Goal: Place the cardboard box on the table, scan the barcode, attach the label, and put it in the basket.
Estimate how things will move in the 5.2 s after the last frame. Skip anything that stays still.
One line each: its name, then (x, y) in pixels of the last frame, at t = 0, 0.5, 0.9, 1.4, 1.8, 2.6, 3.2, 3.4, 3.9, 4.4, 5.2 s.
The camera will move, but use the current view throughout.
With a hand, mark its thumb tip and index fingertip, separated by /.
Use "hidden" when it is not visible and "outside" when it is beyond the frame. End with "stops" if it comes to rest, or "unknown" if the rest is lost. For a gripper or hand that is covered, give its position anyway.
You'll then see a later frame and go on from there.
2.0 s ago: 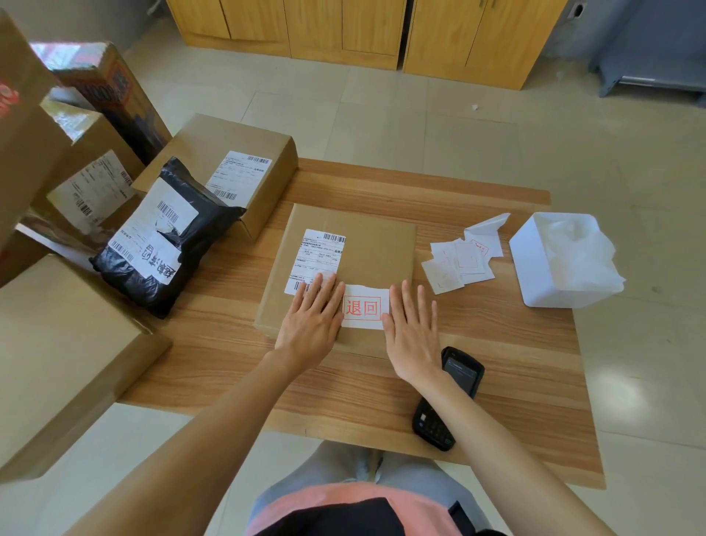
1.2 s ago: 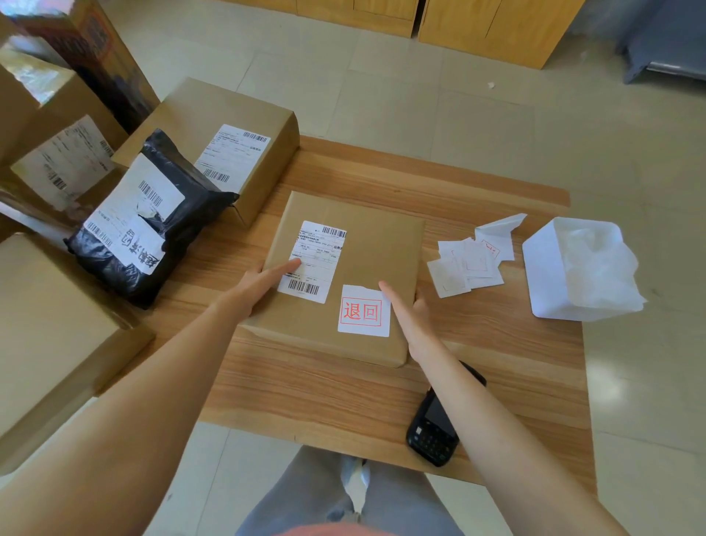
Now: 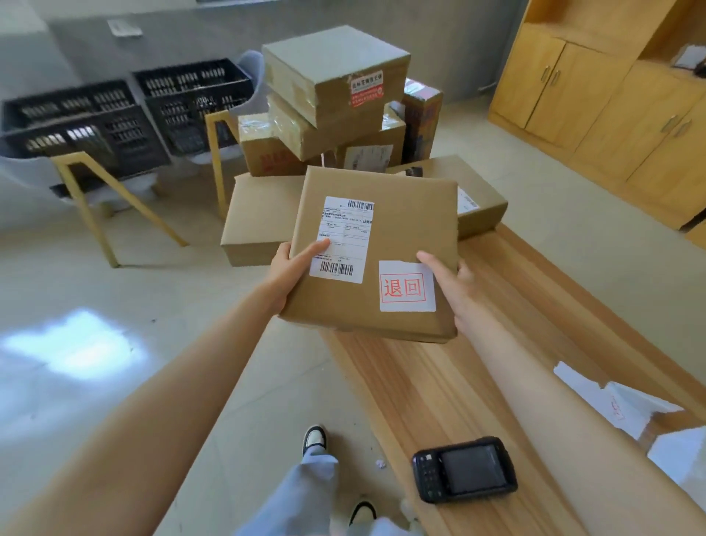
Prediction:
cardboard box with red return sticker: (373, 250) (218, 228) (89, 200) (30, 168) (7, 128) outside outside outside (25, 88) (47, 113) (43, 111)
left hand: (327, 239)/(310, 246) (163, 231)/(155, 245) (19, 196)/(29, 220) outside outside outside outside outside outside (23, 114)/(20, 126) (18, 114)/(6, 119)
right hand: (419, 253)/(434, 253) (251, 209)/(293, 209) (127, 181)/(178, 184) (66, 154)/(111, 161) (39, 115)/(85, 128) (2, 78)/(42, 90) (8, 69)/(39, 79) (19, 67)/(49, 76) (43, 83)/(70, 92) (64, 110)/(84, 115) (63, 111)/(85, 118)

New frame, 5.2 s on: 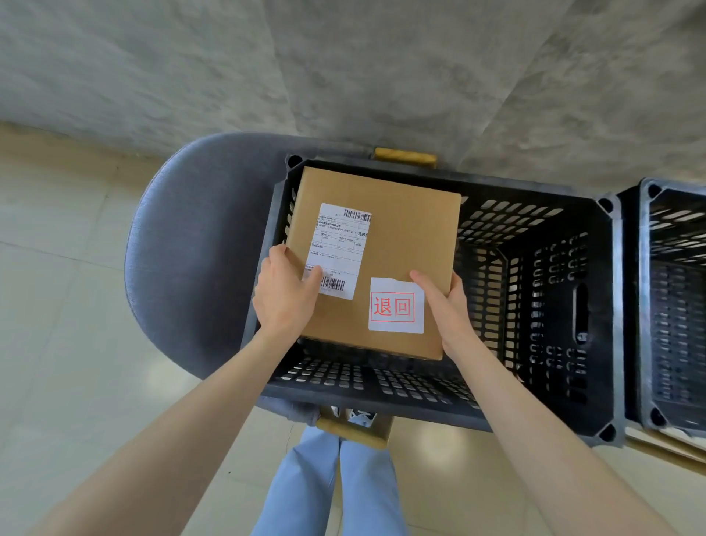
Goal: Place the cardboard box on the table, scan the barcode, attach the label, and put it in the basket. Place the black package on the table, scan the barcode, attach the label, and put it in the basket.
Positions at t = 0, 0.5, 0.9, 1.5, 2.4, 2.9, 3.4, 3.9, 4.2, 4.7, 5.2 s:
left hand: (316, 263)/(286, 247) (319, 246)/(289, 215) (408, 223)/(382, 155) unknown
right hand: (411, 274)/(439, 268) (420, 257)/(471, 228) (550, 242)/(622, 170) unknown

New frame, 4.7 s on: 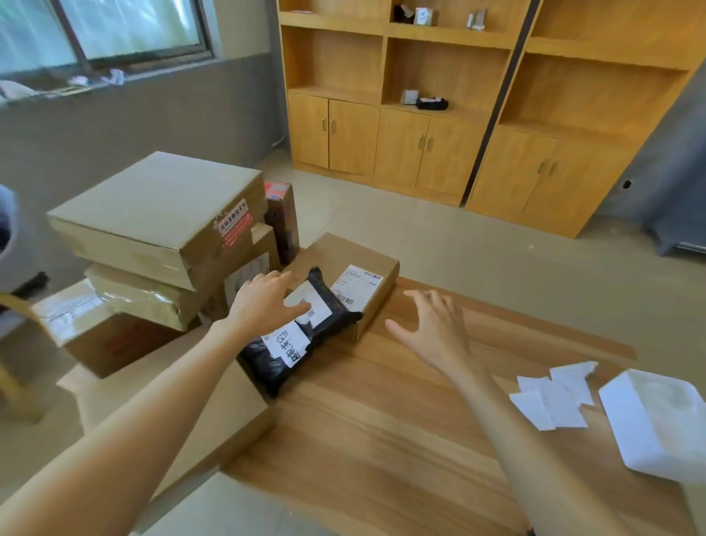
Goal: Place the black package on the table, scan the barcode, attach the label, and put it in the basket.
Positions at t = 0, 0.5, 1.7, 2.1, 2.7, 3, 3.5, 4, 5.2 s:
black plastic package: (298, 329) (296, 325) (396, 244) (460, 347) (430, 433) (425, 439) (427, 439) (431, 441) (429, 421)
black handheld barcode scanner: outside outside outside outside outside outside outside outside (467, 462)
left hand: (312, 301)/(300, 278) (289, 314)/(276, 291) (337, 259)/(365, 241) (449, 316)/(458, 316) (411, 448)/(418, 399) (409, 466)/(411, 405) (427, 492)/(404, 403) (429, 506)/(402, 406) (439, 486)/(403, 394)
right hand: (387, 316)/(406, 288) (311, 347)/(339, 334) (379, 292)/(394, 273) (459, 369)/(477, 336) (438, 440)/(449, 405) (462, 473)/(465, 409) (510, 501)/(555, 474) (503, 535)/outside (447, 471)/(455, 458)

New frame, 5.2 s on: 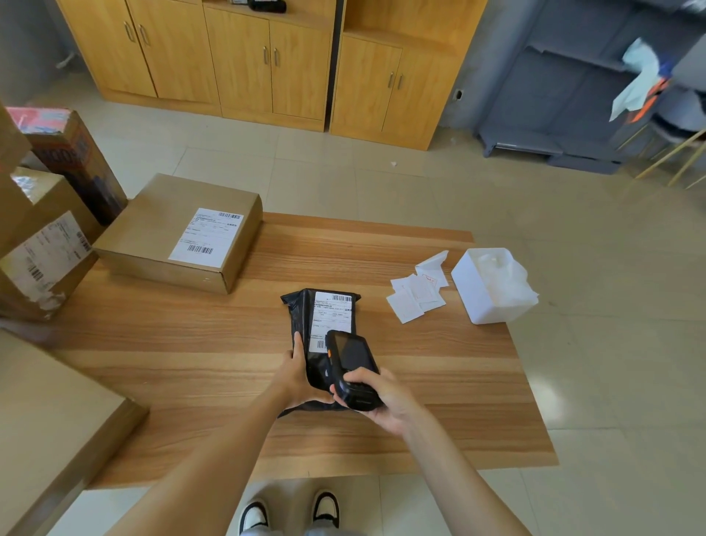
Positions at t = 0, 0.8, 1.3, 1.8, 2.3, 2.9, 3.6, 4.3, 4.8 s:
black handheld barcode scanner: (353, 369) (349, 388) (394, 352) (418, 371) (418, 383) (421, 385) stops
left hand: (338, 397)/(291, 328) (337, 399)/(291, 331) (337, 398)/(290, 332) (337, 400)/(291, 331) (340, 402)/(294, 330) (336, 404)/(296, 331) (299, 325)/(284, 298) (393, 311)/(378, 290) (403, 305)/(387, 293)
right hand: (338, 384)/(345, 369) (334, 407)/(343, 386) (376, 365)/(394, 347) (399, 384)/(425, 363) (400, 405)/(421, 391) (408, 412)/(431, 396) (368, 330)/(387, 308) (428, 323)/(440, 306) (406, 306)/(416, 290)

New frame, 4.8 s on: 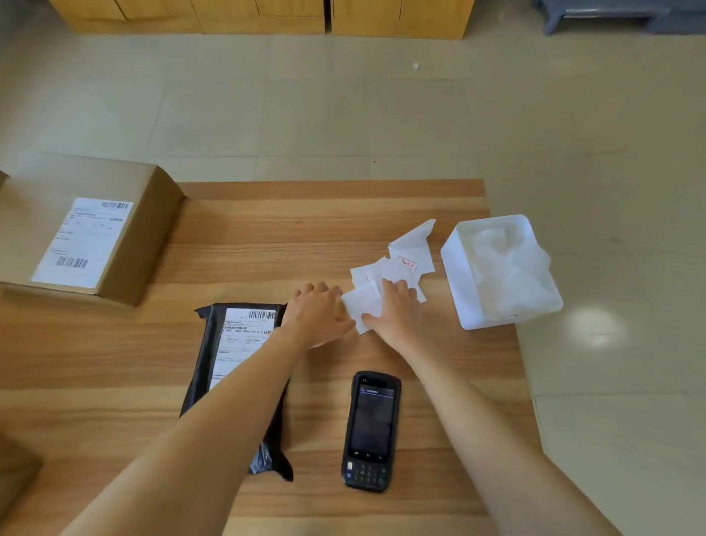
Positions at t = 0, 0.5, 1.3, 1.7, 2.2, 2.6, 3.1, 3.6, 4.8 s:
white sticker label: (363, 305) (361, 298) (334, 304) (298, 308) (299, 311) (284, 302) (290, 282) (265, 224) (278, 199)
left hand: (354, 317)/(339, 294) (355, 316)/(339, 287) (310, 292)/(306, 285) (288, 318)/(295, 302) (273, 335)/(280, 311) (269, 320)/(282, 286) (272, 286)/(273, 263) (277, 253)/(302, 263) (276, 243)/(292, 240)
right hand: (363, 312)/(382, 285) (368, 301)/(374, 299) (352, 288)/(350, 286) (325, 308)/(314, 301) (314, 313)/(326, 271) (314, 290)/(328, 252) (316, 274)/(321, 264) (274, 275)/(274, 263) (291, 258)/(292, 248)

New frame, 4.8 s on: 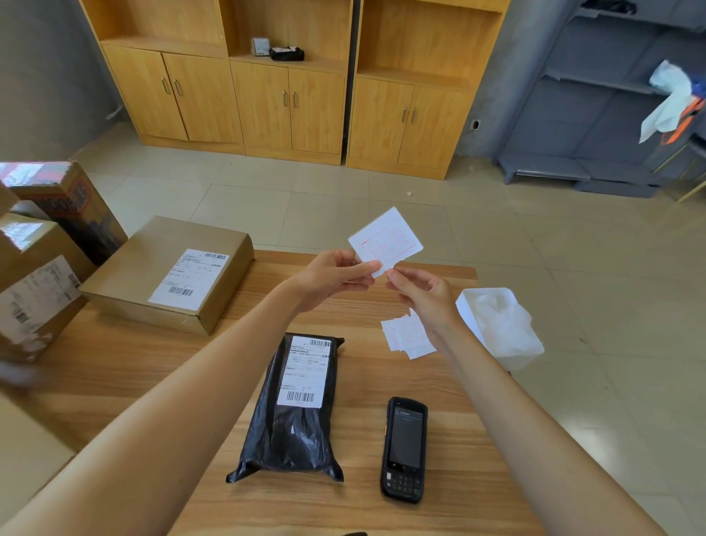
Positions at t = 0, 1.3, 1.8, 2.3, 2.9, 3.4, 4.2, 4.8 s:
white sticker label: (385, 241) (386, 266) (381, 279) (364, 270) (381, 289) (387, 291) stops
left hand: (376, 267)/(377, 271) (365, 270)/(367, 270) (367, 266)/(371, 263) (350, 258)/(352, 258) (383, 275)/(390, 271) stops
right hand: (388, 274)/(390, 268) (408, 262)/(402, 262) (405, 270)/(402, 262) (374, 298)/(372, 294) (387, 274)/(385, 278) (390, 269)/(387, 269) stops

